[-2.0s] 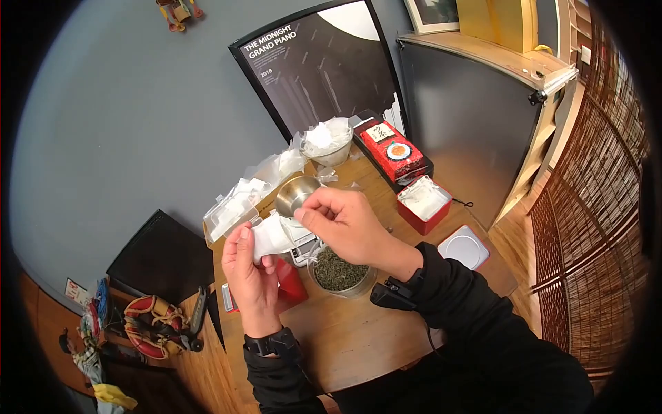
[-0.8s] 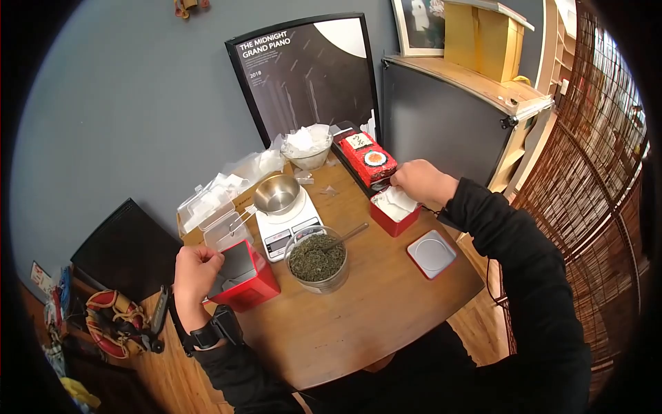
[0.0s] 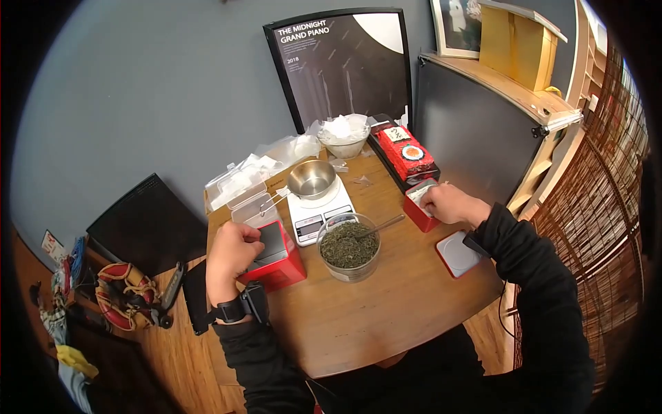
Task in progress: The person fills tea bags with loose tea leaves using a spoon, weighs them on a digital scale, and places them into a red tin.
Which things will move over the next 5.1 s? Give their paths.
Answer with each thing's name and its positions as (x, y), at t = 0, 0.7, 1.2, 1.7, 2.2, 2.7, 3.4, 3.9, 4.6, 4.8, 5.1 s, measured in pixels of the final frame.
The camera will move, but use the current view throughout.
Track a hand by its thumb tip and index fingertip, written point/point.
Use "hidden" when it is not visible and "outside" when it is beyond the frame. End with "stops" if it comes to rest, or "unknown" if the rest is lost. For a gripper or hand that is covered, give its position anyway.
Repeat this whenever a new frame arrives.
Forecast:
white drawstring tea bag: (418, 196) (431, 199) stops
white drawstring tea bag: hidden hidden hidden hidden hidden hidden (287, 227) (298, 224) (308, 190) stops
left hand: (259, 246)/(254, 237) (272, 248)/(268, 242) (288, 255)/(283, 249) (285, 265)/(285, 254) (299, 265)/(299, 256) (292, 268)/(295, 259) (263, 219)/(262, 219) (275, 209)/(273, 208) (303, 205)/(285, 176) stops
right hand: (430, 207)/(426, 207) (441, 194)/(442, 193) (350, 231)/(357, 230) (311, 250)/(332, 250) (312, 247)/(327, 246) (311, 245)/(323, 243) (318, 224)/(314, 209) (312, 225)/(309, 209) (338, 187)/(346, 161) (334, 198)/(339, 175) (333, 202)/(336, 185)

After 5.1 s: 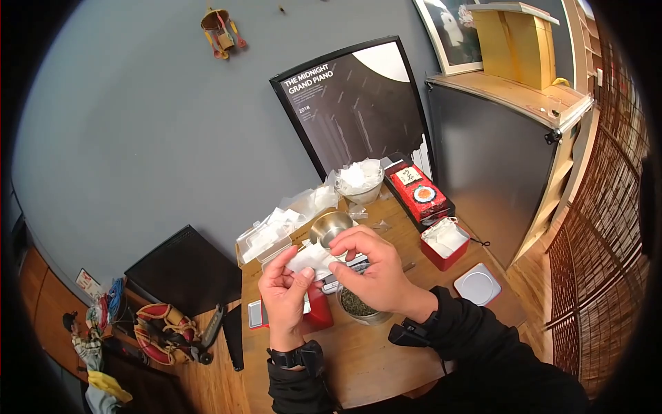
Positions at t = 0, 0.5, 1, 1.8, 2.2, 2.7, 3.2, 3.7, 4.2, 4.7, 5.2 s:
white drawstring tea bag: (312, 260) (309, 260) (308, 262) (323, 260) (311, 262) (349, 288) (346, 283) (338, 281) (287, 249) (352, 231) (441, 235)
left hand: (309, 270)/(293, 244) (305, 268)/(290, 244) (305, 268)/(291, 246) (324, 281)/(306, 253) (309, 282)/(298, 261) (337, 299)/(346, 284) (335, 295)/(342, 279) (328, 293)/(331, 277) (289, 275)/(271, 246) (294, 265)/(284, 247) (282, 292)/(282, 292)
right hand: (335, 267)/(334, 253) (332, 269)/(332, 260) (330, 272)/(332, 261) (330, 268)/(328, 264) (349, 234)/(351, 240) (351, 237)/(352, 239) (350, 241)/(351, 242) (348, 242)/(350, 240) (339, 255)/(338, 247) (362, 240)/(350, 236) (450, 235)/(456, 239)

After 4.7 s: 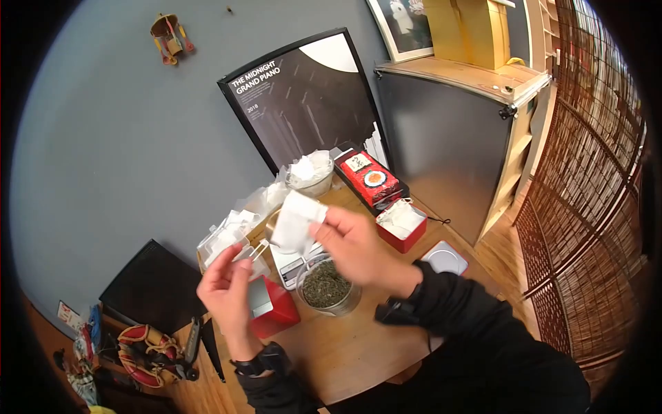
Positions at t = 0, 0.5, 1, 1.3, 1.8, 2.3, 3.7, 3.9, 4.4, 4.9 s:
white drawstring tea bag: (298, 221) (397, 218) stops
white drawstring tea bag: hidden hidden hidden hidden hidden hidden (252, 294) (252, 283) (252, 260) (258, 267)
left hand: (245, 262)/(234, 245) (244, 293)/(244, 293) (246, 297)/(247, 296) (248, 296)/(248, 294) (262, 297)/(261, 292) (282, 303)/(280, 294) (241, 296)/(237, 279) (244, 283)/(227, 256) (254, 274)/(253, 266) (259, 274)/(256, 267)
right hand: (308, 229)/(296, 226) (406, 216)/(413, 220) (410, 213)/(413, 209) (407, 215)/(409, 211) (283, 317)/(288, 308) (261, 341)/(266, 330) (255, 288)/(247, 267) (259, 291)/(257, 287) (262, 265)/(258, 249) (268, 272)/(262, 261)

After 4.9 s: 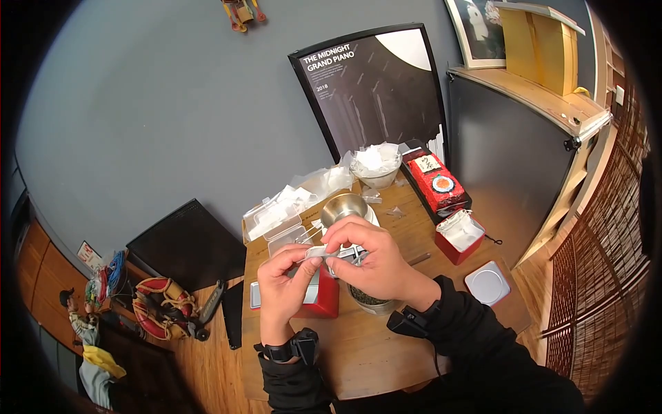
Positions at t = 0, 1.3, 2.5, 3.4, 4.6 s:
white drawstring tea bag: (320, 254) (313, 258) (320, 268) stops
left hand: (317, 261)/(315, 253) (314, 261)/(312, 257) (313, 257)/(313, 255) (314, 266)/(308, 262) (306, 262)/(302, 261)

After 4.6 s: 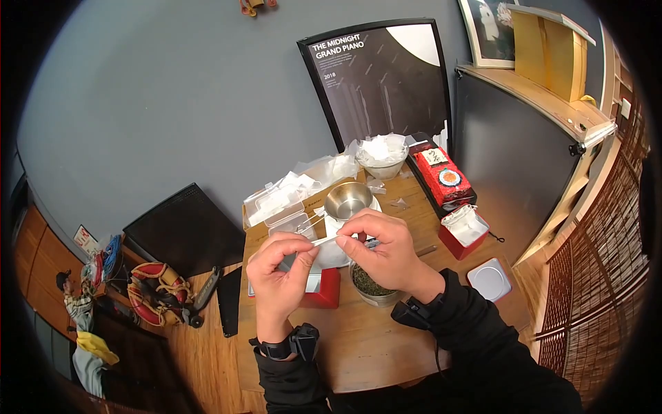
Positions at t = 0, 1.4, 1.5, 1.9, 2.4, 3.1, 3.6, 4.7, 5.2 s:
white drawstring tea bag: (328, 254) (336, 242) (335, 240) (327, 234) (323, 234) (320, 237) (326, 238) (335, 229) (334, 234)
left hand: (313, 248)/(309, 247) (344, 265)/(330, 227) (342, 263)/(327, 227) (322, 252)/(307, 215) (319, 257)/(304, 223) (308, 250)/(304, 223) (325, 262)/(307, 215) (335, 250)/(323, 216) (312, 234)/(314, 221)
right hand: (342, 241)/(342, 233) (342, 233)/(347, 234) (344, 232)/(349, 233) (339, 245)/(341, 236) (343, 255)/(334, 237) (345, 248)/(344, 238) (349, 239)/(348, 229) (358, 226)/(361, 219) (368, 217)/(371, 214)

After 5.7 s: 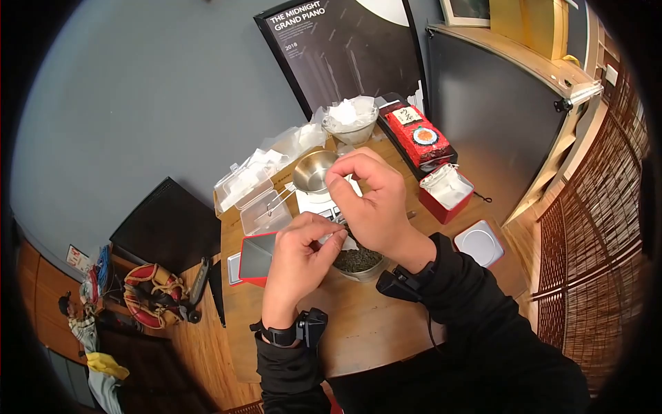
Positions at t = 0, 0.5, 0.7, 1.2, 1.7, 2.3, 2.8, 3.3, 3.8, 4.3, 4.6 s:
white drawstring tea bag: (342, 240) (338, 237) (331, 236) (281, 212) (255, 210) (288, 213) (291, 202) (338, 238) (330, 232) (280, 197) (301, 182)
left hand: (343, 236)/(344, 228) (334, 228)/(336, 221) (327, 225)/(328, 219) (256, 202)/(264, 201) (241, 208)/(252, 200) (254, 203)/(267, 205) (260, 201)/(271, 197) (339, 232)/(335, 232) (327, 227)/(325, 226) (256, 201)/(269, 188) (270, 203)/(293, 188)
right hand: (335, 177)/(333, 175) (331, 184)/(333, 184) (331, 183)/(330, 182) (330, 183)/(332, 182) (326, 189)/(326, 185) (301, 225)/(302, 213) (315, 195)/(317, 193) (337, 167)/(334, 167) (330, 173)/(329, 172) (306, 207)/(308, 186) (320, 182)/(321, 194)

